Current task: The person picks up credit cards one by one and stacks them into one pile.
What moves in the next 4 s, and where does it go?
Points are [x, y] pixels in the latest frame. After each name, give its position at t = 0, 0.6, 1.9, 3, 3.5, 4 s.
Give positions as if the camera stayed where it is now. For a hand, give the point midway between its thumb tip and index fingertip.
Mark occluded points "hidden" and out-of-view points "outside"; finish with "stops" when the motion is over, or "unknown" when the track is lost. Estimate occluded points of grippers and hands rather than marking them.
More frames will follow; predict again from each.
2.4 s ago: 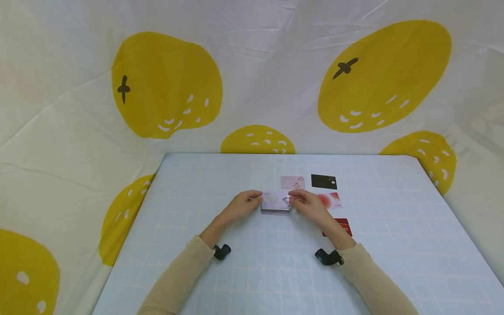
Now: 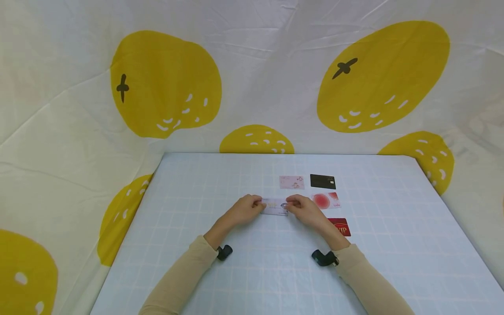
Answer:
left hand: [261, 209] [263, 208] [276, 182] [282, 183] [281, 182] [279, 179]
right hand: [286, 205] [285, 205] [302, 181] [302, 183] [303, 181] [303, 179]

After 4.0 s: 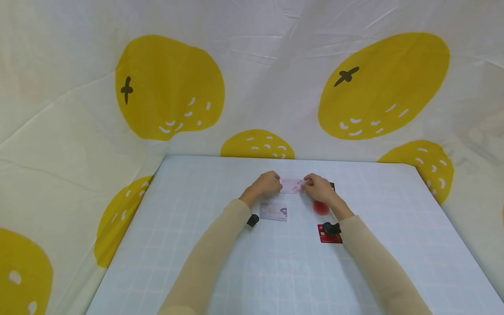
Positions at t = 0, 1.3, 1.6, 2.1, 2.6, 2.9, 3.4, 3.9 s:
pink floral card: [291, 186] [278, 194] [275, 198] [273, 205] stops
left hand: [280, 183] [265, 188] [263, 192] [261, 199] [260, 204] stops
right hand: [303, 184] [292, 191] [289, 195] [287, 202] [286, 206] stops

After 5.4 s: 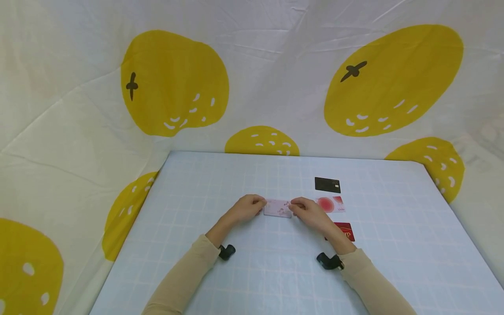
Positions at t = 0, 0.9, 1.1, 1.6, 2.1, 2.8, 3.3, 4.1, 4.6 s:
left hand: [265, 203] [302, 181] [308, 180] [315, 180] [317, 183] [317, 183] [317, 183] [314, 177] [309, 175]
right hand: [290, 207] [327, 182] [334, 181] [341, 183] [340, 186] [341, 186] [341, 186] [341, 181] [335, 178]

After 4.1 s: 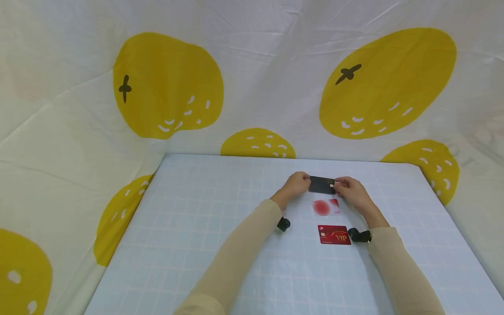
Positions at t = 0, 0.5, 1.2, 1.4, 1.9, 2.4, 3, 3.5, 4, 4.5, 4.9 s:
black card: [322, 185] [314, 184] [292, 190] [286, 192] [274, 200] [268, 208] [267, 211] stops
left hand: [310, 180] [304, 178] [283, 187] [277, 190] [264, 199] [258, 206] stops
right hand: [337, 183] [331, 181] [311, 186] [306, 188] [294, 196] [287, 204] stops

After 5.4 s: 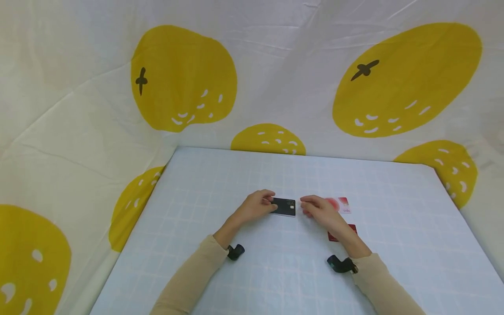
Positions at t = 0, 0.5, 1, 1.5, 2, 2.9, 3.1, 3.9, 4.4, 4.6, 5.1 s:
white card with red circle: [337, 206] [337, 206] [337, 206] [338, 204] [336, 204] [337, 204] [337, 204] [336, 202] [330, 198] [325, 198] [303, 199]
left hand: [276, 202] [304, 200] [324, 203] [325, 204] [325, 206] [326, 207] [326, 207] [328, 196] [319, 192] [313, 191] [291, 193]
right hand: [302, 203] [321, 196] [345, 193] [351, 199] [347, 204] [347, 204] [347, 205] [348, 200] [345, 195] [340, 194] [319, 196]

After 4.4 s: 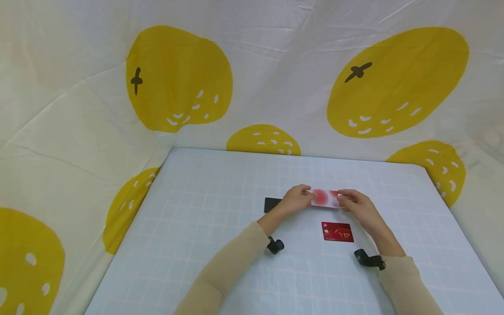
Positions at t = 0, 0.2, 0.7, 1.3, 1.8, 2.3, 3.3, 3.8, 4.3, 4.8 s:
white card with red circle: [325, 198] [320, 197] [299, 198] [282, 201] [279, 205] stops
left hand: [314, 192] [308, 190] [286, 193] [269, 196] [266, 199] [266, 199] [266, 200] [264, 198] [264, 197] [283, 205]
right hand: [340, 195] [335, 193] [314, 196] [297, 199] [293, 202] [291, 202] [291, 204] [295, 202] [313, 199] [331, 203]

